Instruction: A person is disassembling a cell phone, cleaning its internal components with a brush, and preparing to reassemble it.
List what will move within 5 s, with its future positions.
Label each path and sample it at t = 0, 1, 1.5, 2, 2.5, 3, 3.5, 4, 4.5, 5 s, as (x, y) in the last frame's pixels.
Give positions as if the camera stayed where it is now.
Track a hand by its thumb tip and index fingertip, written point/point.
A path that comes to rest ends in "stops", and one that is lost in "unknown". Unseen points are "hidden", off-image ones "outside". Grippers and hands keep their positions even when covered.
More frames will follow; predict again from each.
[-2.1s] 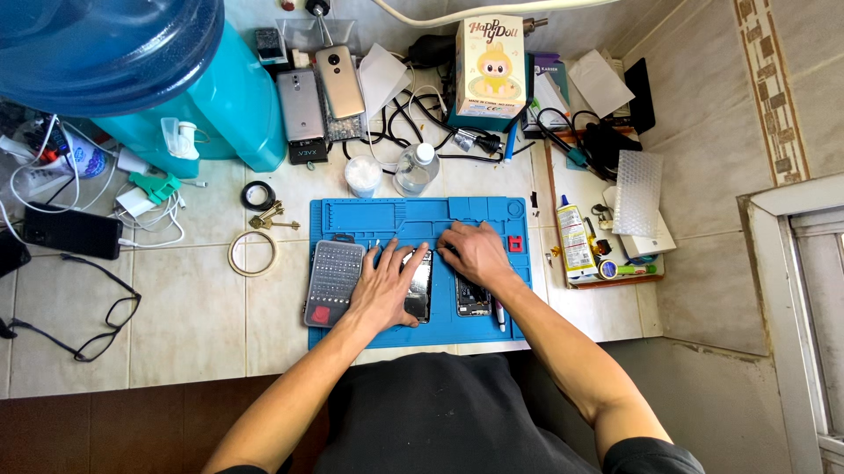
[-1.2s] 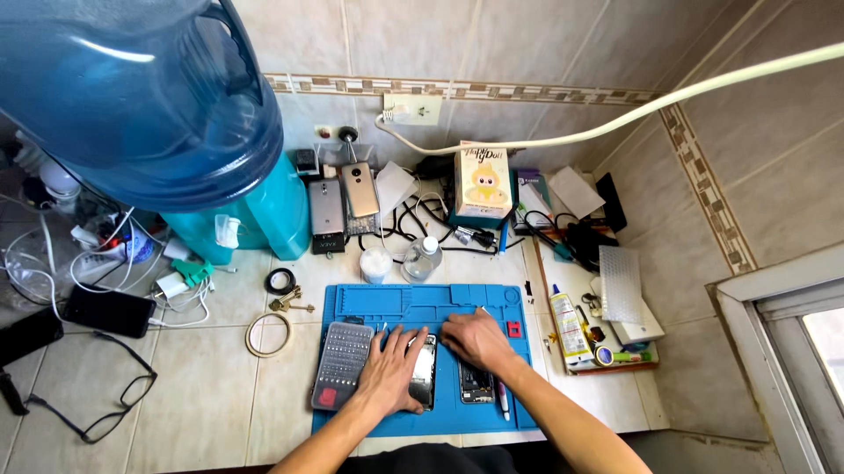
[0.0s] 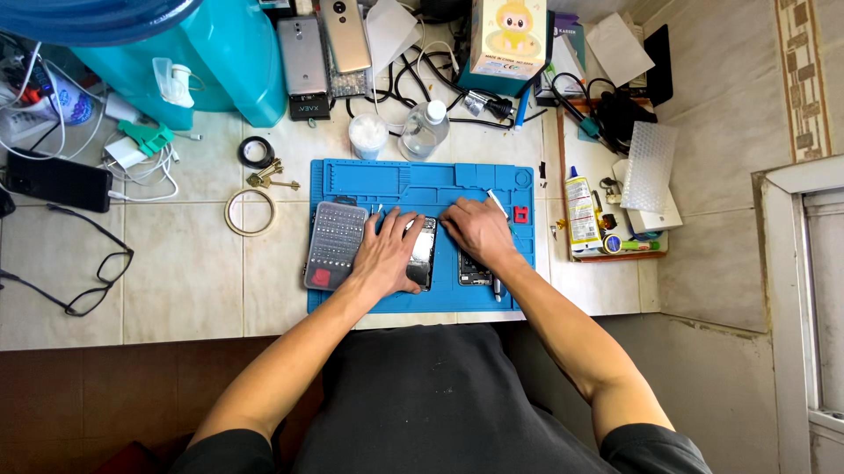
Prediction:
small cotton swab: hidden hidden hidden hidden hidden hidden hidden (471, 255) (476, 244) (479, 237)
right hand: (443, 220)/(448, 219) (441, 244)/(447, 244) (444, 233)/(445, 233) (444, 246)/(444, 247) (443, 259)/(444, 261) (441, 277)/(443, 279) (441, 286)/(445, 287) (471, 259)/(472, 255) (480, 251)/(481, 244) (482, 243)/(484, 237)

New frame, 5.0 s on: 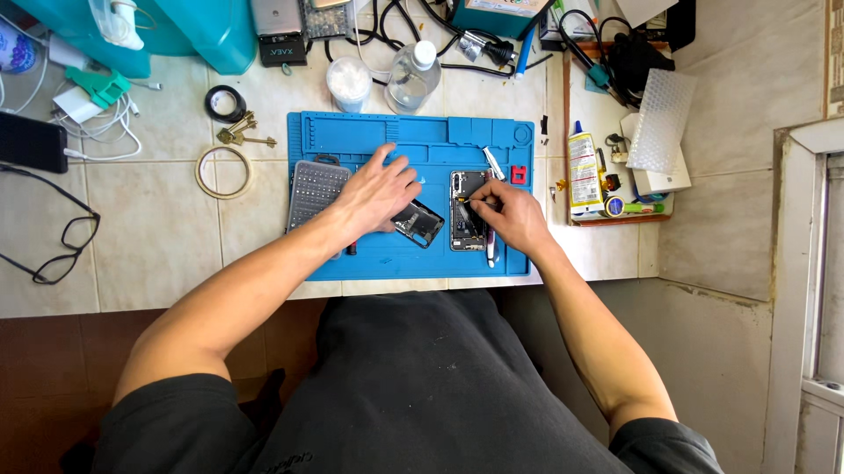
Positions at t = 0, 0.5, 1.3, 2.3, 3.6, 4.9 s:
left hand: (387, 225)/(408, 190) (396, 225)/(400, 186) (425, 220)/(426, 187) stops
right hand: (473, 207)/(476, 200) (461, 194)/(463, 189) (447, 185)/(454, 185) (449, 188)/(452, 189) (443, 218)/(447, 219) (442, 215)/(447, 217)

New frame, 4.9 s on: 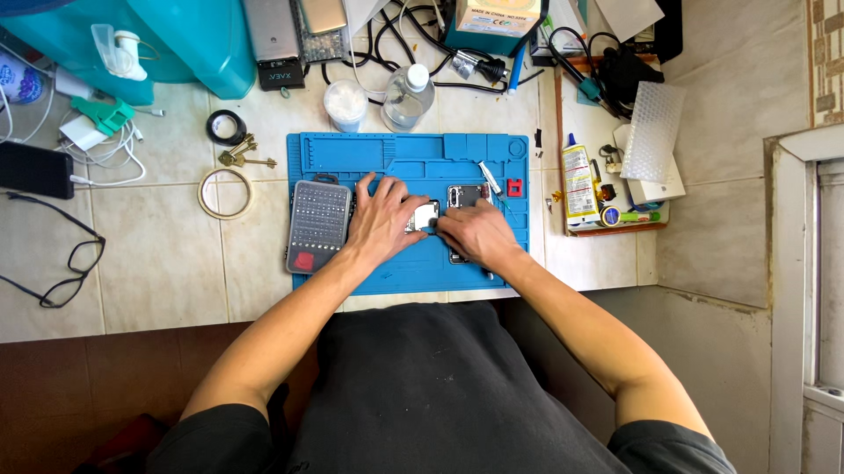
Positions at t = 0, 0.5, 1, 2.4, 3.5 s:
phone screen assembly: (400, 219) (400, 219) (400, 216) (411, 230) (342, 199)
left hand: (421, 234)/(424, 202) (411, 238)/(423, 198) (405, 237)/(415, 199) (375, 200)/(440, 228) (291, 187)/(378, 177)
right hand: (440, 229)/(445, 230) (456, 230)/(461, 226) (457, 228)/(457, 231) (437, 187)/(435, 186) (410, 246)/(413, 240)

